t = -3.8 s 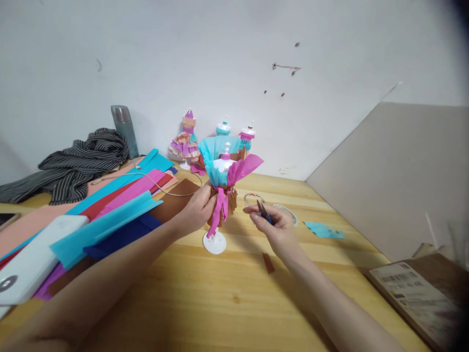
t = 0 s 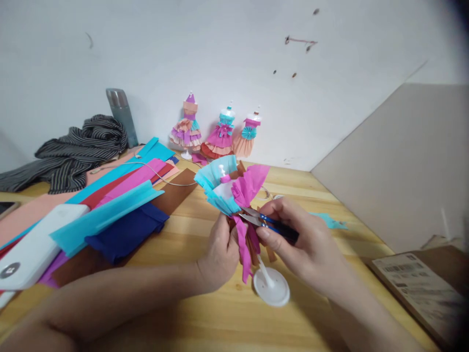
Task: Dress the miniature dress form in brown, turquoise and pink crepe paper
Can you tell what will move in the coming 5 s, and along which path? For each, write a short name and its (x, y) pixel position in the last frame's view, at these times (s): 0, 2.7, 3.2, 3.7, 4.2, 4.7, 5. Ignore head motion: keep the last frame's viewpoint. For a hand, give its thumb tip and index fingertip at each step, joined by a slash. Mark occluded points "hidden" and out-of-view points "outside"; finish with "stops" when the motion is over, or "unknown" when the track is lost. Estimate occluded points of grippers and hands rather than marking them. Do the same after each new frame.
miniature dress form in brown, turquoise and pink crepe paper: (238, 213) (258, 211) (261, 212) (262, 216) stops
small dark blue thread snips: (270, 224) (301, 228) (305, 226) (308, 226) (307, 223) stops
left hand: (241, 221)/(246, 215) (256, 215)/(258, 222) (255, 222)/(262, 226) (258, 228)/(268, 228) (262, 228)/(268, 231) (266, 227)/(268, 232) (266, 226)/(264, 232)
right hand: (256, 226)/(262, 228) (290, 234)/(291, 222) (294, 229)/(295, 230) (296, 225)/(307, 242) (296, 223)/(300, 239) (297, 222)/(295, 236) (296, 221)/(291, 235)

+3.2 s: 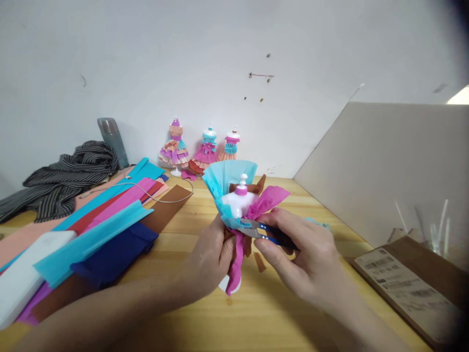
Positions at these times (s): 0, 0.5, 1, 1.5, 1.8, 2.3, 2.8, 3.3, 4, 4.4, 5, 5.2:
small dark blue thread snips: (264, 232) (267, 232) (266, 229) (267, 229) (267, 227) (266, 226) (263, 224) (262, 220) stops
left hand: (232, 233)/(239, 236) (234, 238)/(243, 238) (237, 238)/(243, 240) (240, 236)/(242, 241) (240, 235)/(240, 242) (237, 232)/(239, 238) (235, 230)/(239, 233) (231, 224)/(235, 226) (234, 229)/(236, 229) (234, 230)/(234, 233) (226, 227)/(229, 231) (226, 227)/(227, 229)
right hand: (256, 235)/(258, 236) (257, 232)/(267, 246) (258, 230)/(263, 243) (258, 229)/(260, 242) (257, 228)/(258, 241) (259, 227)/(264, 245) (259, 225)/(261, 242) (257, 223)/(258, 236) (260, 223)/(258, 233) (262, 223)/(263, 240) (266, 221)/(273, 244) (262, 221)/(265, 239)

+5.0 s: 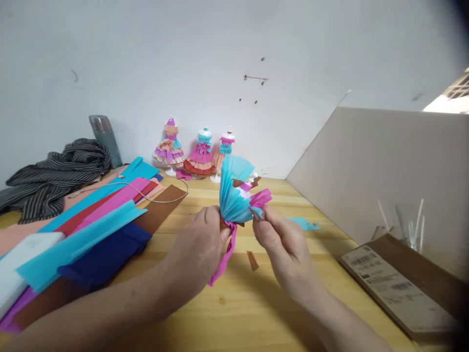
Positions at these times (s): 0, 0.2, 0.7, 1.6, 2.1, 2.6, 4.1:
miniature dress form in brown, turquoise and pink crepe paper: (231, 220) (230, 219) (227, 216) (226, 213) stops
left hand: (220, 227)/(222, 231) (220, 227)/(221, 229) (217, 224)/(217, 228) (215, 221)/(215, 224) (213, 218)/(213, 223) (216, 216)/(213, 222) (211, 217)/(210, 222)
right hand: (258, 220)/(265, 243) (254, 221)/(257, 238) (251, 219)/(255, 233) (250, 217)/(257, 233) stops

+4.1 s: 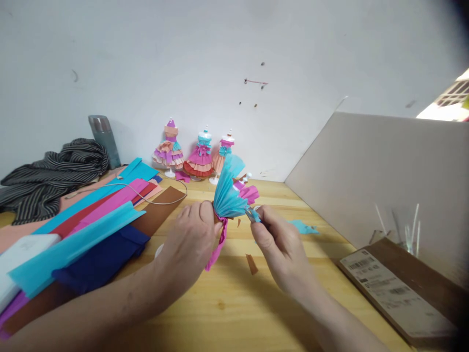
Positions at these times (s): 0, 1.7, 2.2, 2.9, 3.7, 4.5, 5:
miniature dress form in brown, turquoise and pink crepe paper: (223, 214) hidden (230, 232) (229, 232) (216, 213) (219, 216) (222, 218)
small dark blue thread snips: (252, 214) (297, 214) (286, 222) (334, 195) (277, 189) (272, 235) (274, 248)
small turquoise crepe paper scrap: hidden hidden (257, 230) (289, 198) hidden hidden hidden
right hand: (252, 220)/(261, 238) (266, 215)/(265, 202) (257, 216)/(257, 229) (294, 189)/(291, 193) (269, 191)/(272, 198) (248, 227)/(239, 227) (245, 237)/(235, 238)

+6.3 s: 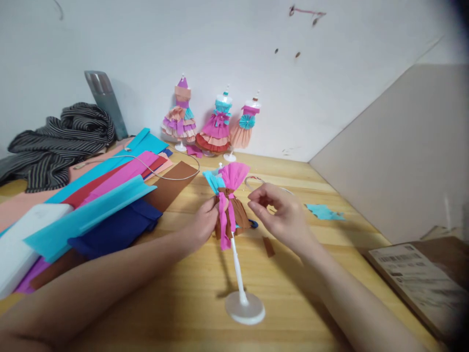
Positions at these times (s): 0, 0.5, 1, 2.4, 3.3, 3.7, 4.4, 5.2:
miniature dress form in brown, turquoise and pink crepe paper: (228, 201) (234, 203) (238, 206) (240, 208) (245, 214) (243, 213) (237, 210) (238, 212)
left hand: (230, 196)/(233, 202) (239, 202)/(242, 208) (243, 207)/(247, 207) (247, 217)/(250, 214) (254, 214)/(253, 216) (255, 212)/(252, 217) (243, 212)/(248, 215) (245, 208)/(248, 208)
right hand: (250, 203)/(249, 206) (244, 226)/(258, 239) (266, 203)/(276, 218) (253, 247)/(268, 259) (282, 232)/(286, 239) (278, 235)/(287, 243) (247, 236)/(232, 240) (244, 209)/(251, 220)

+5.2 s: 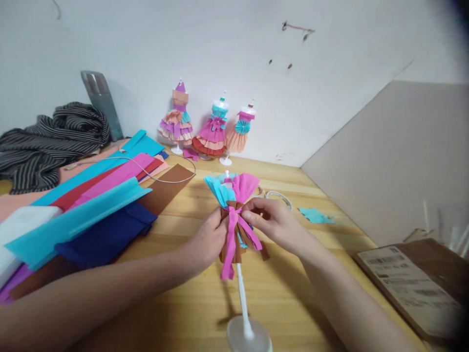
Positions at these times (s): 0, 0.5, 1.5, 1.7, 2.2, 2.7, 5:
miniature dress form in brown, turquoise and pink crepe paper: (234, 215) (228, 220) (223, 208) (223, 209) (223, 207) hidden (220, 215)
left hand: (241, 211)/(244, 211) (234, 215)/(238, 224) (229, 200)/(231, 207) (230, 202)/(230, 209) (228, 203)/(232, 211) unknown
right hand: (239, 212)/(246, 224) (224, 217)/(235, 226) (238, 221)/(230, 221) (234, 221)/(228, 224) (230, 230)/(221, 231) (239, 226)/(227, 224) (231, 230)/(229, 235)

